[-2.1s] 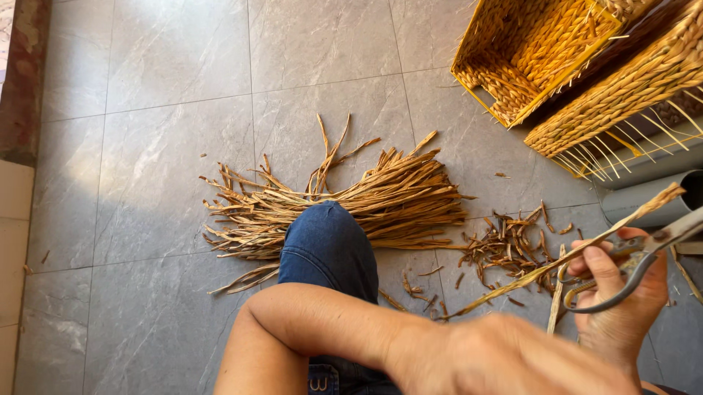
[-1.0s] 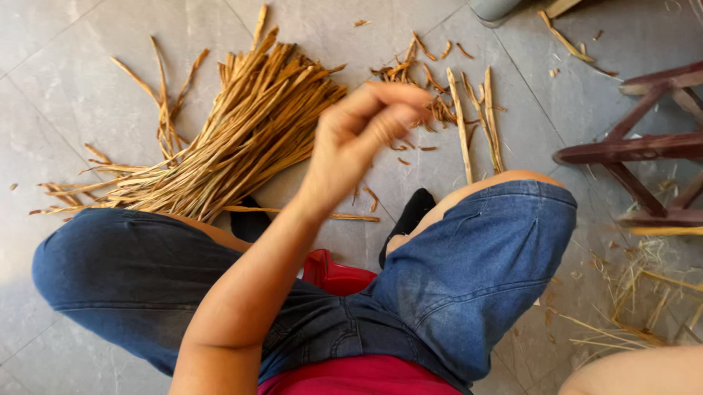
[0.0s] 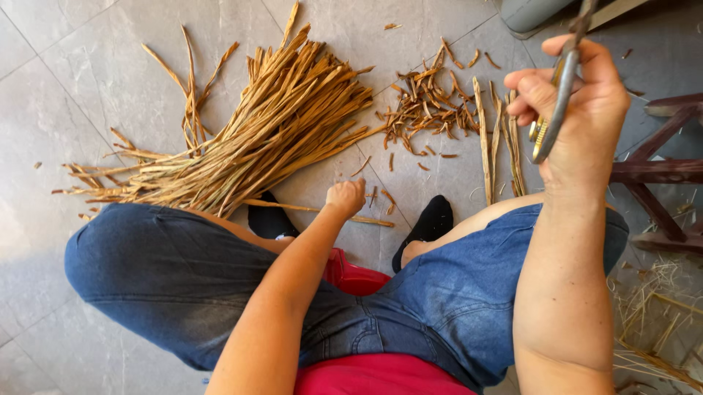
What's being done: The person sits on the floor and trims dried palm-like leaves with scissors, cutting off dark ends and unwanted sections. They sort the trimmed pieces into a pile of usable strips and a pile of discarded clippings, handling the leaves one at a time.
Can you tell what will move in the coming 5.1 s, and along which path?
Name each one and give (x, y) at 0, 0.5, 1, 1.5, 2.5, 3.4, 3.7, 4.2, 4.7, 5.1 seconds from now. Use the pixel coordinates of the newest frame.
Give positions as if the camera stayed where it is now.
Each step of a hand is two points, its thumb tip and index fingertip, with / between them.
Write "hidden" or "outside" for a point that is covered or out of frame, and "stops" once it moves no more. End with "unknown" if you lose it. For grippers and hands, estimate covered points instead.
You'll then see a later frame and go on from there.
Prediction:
metal scissors: (569, 64) (581, 63) (568, 58) (532, 93) (519, 92) (511, 101) (491, 118) (436, 128) (436, 125) (500, 103)
dried leaf strip: (313, 211) (363, 178) hidden hidden hidden hidden hidden hidden hidden (444, 167)
left hand: (359, 194)/(359, 188) (375, 168)/(368, 163) (444, 158)/(447, 152) (458, 151)/(453, 146) (436, 132)/(447, 131) (451, 145)/(446, 132) (425, 119)/(426, 112) (408, 107)/(409, 102) (409, 107)/(410, 103) (401, 106)/(407, 95)
right hand: (524, 77)/(547, 51) (532, 79)/(561, 55) (511, 88)/(546, 53) (475, 121)/(511, 80) (468, 125)/(497, 81) (459, 132)/(495, 86) (446, 149)/(474, 86) (410, 177)/(433, 112) (414, 170)/(430, 123) (464, 131)/(493, 99)

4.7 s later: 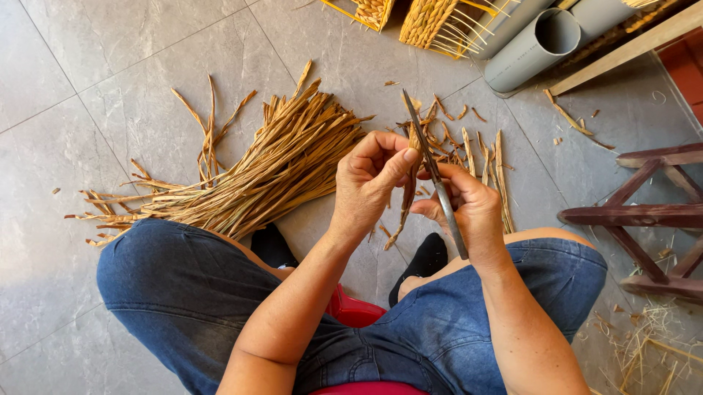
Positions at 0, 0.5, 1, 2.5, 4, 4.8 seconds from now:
metal scissors: (432, 169) (486, 152) hidden (513, 127) (428, 161) (421, 169)
dried leaf strip: (410, 187) (444, 181) hidden hidden hidden hidden
dried leaf strip: hidden hidden hidden (447, 183) (414, 194) (408, 199)
left hand: (408, 152)/(409, 149) (402, 151)/(407, 142) (341, 155)/(340, 153) (436, 191)/(441, 172) (398, 145)/(401, 146) (395, 142)/(396, 147)
right hand: (412, 207)/(426, 167) (456, 175)/(480, 148) unknown

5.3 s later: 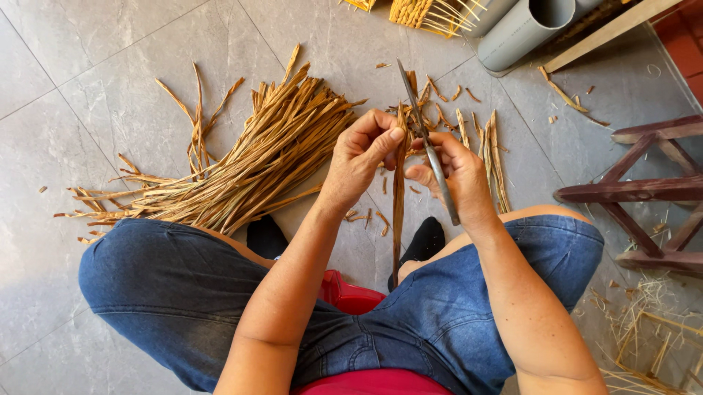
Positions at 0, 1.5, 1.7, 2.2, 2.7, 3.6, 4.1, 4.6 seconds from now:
metal scissors: (425, 138) (489, 141) (664, 171) (660, 142) (537, 108) (504, 126) (439, 146) (442, 152)
dried leaf strip: (400, 176) (464, 159) (614, 160) hidden hidden hidden hidden hidden
dried leaf strip: hidden hidden hidden (310, 196) (407, 144) (424, 175) (409, 177) (415, 183)
left hand: (396, 130)/(398, 135) (383, 131)/(390, 119) (364, 139)/(364, 135) (324, 202)/(322, 194) (399, 172)/(398, 171) (434, 151)/(437, 148) (412, 135)/(418, 134) (422, 140)/(423, 139)
right hand: (407, 172)/(415, 144) (473, 151)/(496, 127) (629, 151)/(652, 134) (619, 168)/(656, 144) (501, 137)/(527, 109) (461, 161)/(487, 117) (414, 187)/(442, 135) (419, 187)/(431, 152)

